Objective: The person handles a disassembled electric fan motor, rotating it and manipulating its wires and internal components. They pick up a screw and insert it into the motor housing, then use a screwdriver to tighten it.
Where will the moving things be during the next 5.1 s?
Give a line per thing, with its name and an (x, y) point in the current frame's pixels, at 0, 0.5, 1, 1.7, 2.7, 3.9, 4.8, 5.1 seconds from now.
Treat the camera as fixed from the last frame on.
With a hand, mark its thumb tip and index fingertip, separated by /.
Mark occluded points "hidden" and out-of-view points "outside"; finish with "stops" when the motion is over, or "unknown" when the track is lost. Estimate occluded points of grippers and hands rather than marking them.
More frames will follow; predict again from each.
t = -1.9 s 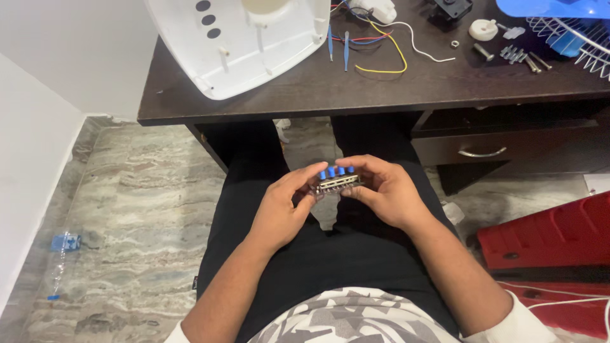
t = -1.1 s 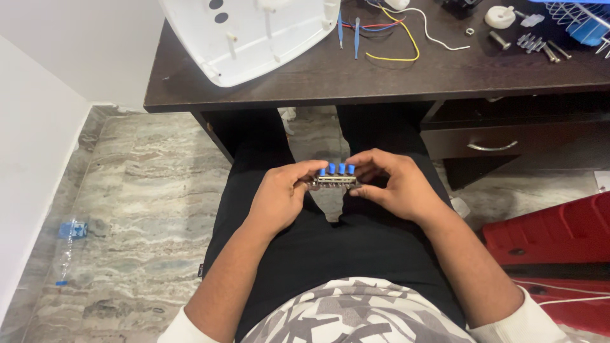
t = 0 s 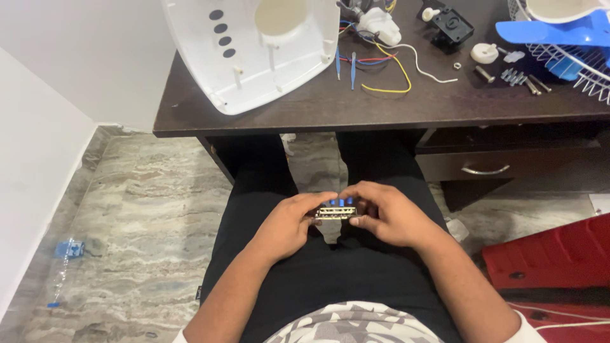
switch assembly with four blue buttons: (335, 211) (335, 206) (332, 203) (335, 204) (339, 198) (335, 203) stops
left hand: (313, 217)/(336, 193) (303, 211)/(322, 193) (306, 213)/(327, 187) (310, 216)/(324, 192) (330, 223)/(329, 188) (324, 220)/(330, 192) (320, 220)/(323, 190) (315, 217)/(325, 193)
right hand: (353, 224)/(342, 198) (351, 222)/(349, 195) (352, 218)/(340, 171) (353, 215)/(335, 191) (356, 208)/(347, 177) (351, 214)/(341, 186) (348, 216)/(341, 192) (345, 221)/(346, 194)

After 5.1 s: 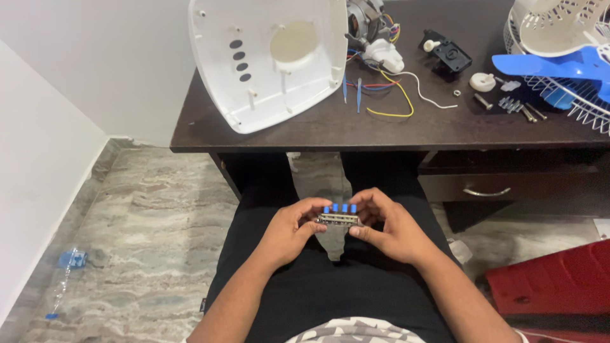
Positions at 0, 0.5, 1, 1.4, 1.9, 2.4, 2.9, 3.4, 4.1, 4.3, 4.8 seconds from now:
switch assembly with four blue buttons: (338, 216) (340, 215) (338, 218) (359, 213) (411, 175) (437, 135) (440, 137) (449, 119) stops
fan motor with wires and white bracket: (366, 21) (366, 21) (366, 21) (366, 21) (366, 21) (366, 21) (366, 21) outside (357, 9) (359, 19) outside
white plastic fan base: (270, 53) (270, 53) (270, 53) (270, 53) (270, 53) (270, 53) (270, 53) (246, 7) (249, 21) (251, 40) (254, 61)
left hand: (320, 227)/(331, 205) (326, 232)/(331, 202) (334, 229)/(330, 200) (349, 213)/(350, 197) (361, 201)/(364, 156) (284, 202)/(286, 180) (237, 124)/(218, 99) (234, 96)/(177, 51) (245, 106)/(191, 60) (246, 114)/(193, 71) (243, 124)/(195, 82)
right hand: (349, 232)/(350, 207) (356, 228)/(352, 202) (354, 232)/(347, 205) (366, 230)/(369, 195) (421, 196)/(432, 179) (430, 144)/(462, 143) (465, 132)/(485, 128) (386, 32)/(395, 18) (340, 34)/outside (343, 44)/(374, 11) outside

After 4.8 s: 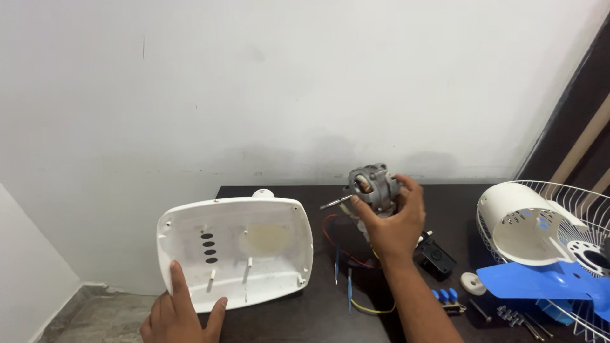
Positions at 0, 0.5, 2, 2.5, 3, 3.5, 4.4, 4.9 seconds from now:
fan motor with wires and white bracket: (374, 189) (379, 187) outside (483, 317) (288, 329) (297, 342) outside outside
thin blue pry tool: (336, 266) (336, 266) (351, 256) (366, 284) stops
left hand: (220, 304)/(173, 262) (226, 298)/(183, 250) (419, 335)/(381, 277) (367, 309)/(358, 273) outside/(273, 302) outside/(289, 324) outside outside
right hand: (355, 198)/(395, 176) (361, 202)/(417, 179) outside outside/(479, 318) outside/(313, 300) outside/(318, 324) outside outside

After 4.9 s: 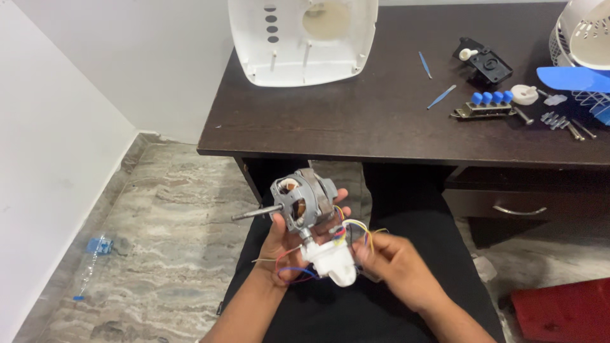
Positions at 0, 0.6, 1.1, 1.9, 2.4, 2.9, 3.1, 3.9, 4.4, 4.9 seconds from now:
fan motor with wires and white bracket: (302, 198) (306, 197) (315, 199) (311, 196) (308, 192) (315, 197) (315, 198) (317, 198) stops
left hand: (272, 217)/(327, 189) (283, 210)/(327, 188) (296, 212)/(332, 193) (298, 206)/(321, 189) (294, 203)/(322, 191) (307, 206)/(323, 190) (310, 205)/(323, 190) (312, 206)/(321, 188) stops
right hand: (361, 248)/(353, 252) (348, 258)/(333, 266) (365, 242)/(357, 232) (389, 232)/(390, 231) (364, 237)/(355, 235) (346, 256)/(336, 267) (351, 250)/(337, 270) (355, 244)/(346, 267) (351, 258)/(360, 261) (357, 246)/(354, 243)

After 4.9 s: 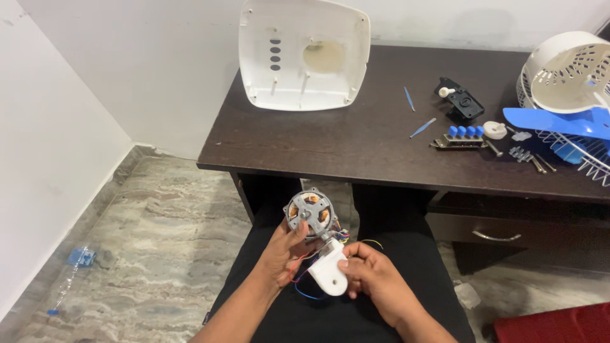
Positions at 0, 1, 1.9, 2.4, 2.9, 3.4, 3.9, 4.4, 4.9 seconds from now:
fan motor with wires and white bracket: (310, 213) (323, 210) (326, 226) (380, 280) (375, 264) (365, 258) (364, 271) (361, 268) (346, 256)
left hand: (304, 222)/(314, 207) (321, 215)/(328, 203) (309, 239)/(335, 221) (367, 340)/(393, 244) (362, 302)/(383, 233) (347, 283)/(371, 234) (349, 311)/(374, 247) (346, 311)/(371, 240) (327, 271)/(354, 235)
right hand: (342, 261)/(339, 258) (343, 265)/(346, 258) (398, 228)/(378, 235) (358, 268)/(341, 269) (350, 299)/(330, 304) (359, 296)/(330, 281) (367, 315)/(327, 292) (366, 319)/(334, 291) (363, 306)/(303, 292)

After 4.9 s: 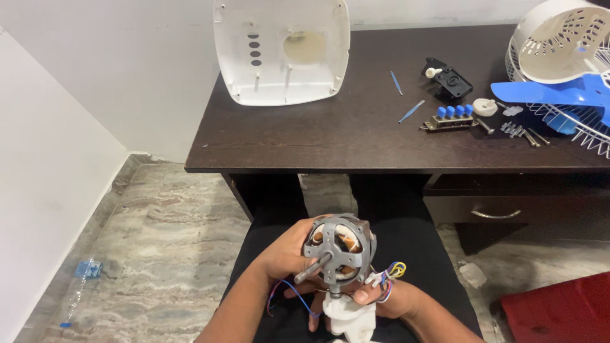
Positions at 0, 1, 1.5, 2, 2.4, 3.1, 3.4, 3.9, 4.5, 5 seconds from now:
fan motor with wires and white bracket: (339, 248) (300, 211) (305, 209) (300, 210) (293, 210) (298, 202) (305, 208) (309, 202) (301, 204) (307, 206)
left hand: (320, 264)/(347, 225) (259, 208)/(316, 209) (265, 201)/(321, 219) (261, 201)/(324, 217) (263, 204)/(318, 222) (260, 199)/(313, 211) (267, 202)/(320, 206) (290, 207)/(321, 211) (296, 209)/(299, 198) (307, 213)/(299, 202)
right hand: (359, 295)/(301, 287) (342, 253)/(339, 245) (342, 255)/(340, 246) (340, 258)/(340, 252) (342, 256)/(342, 250) (345, 252)/(344, 246) (361, 238)/(357, 237) (339, 249)/(337, 261) (330, 257)/(329, 250) (328, 257)/(352, 228)

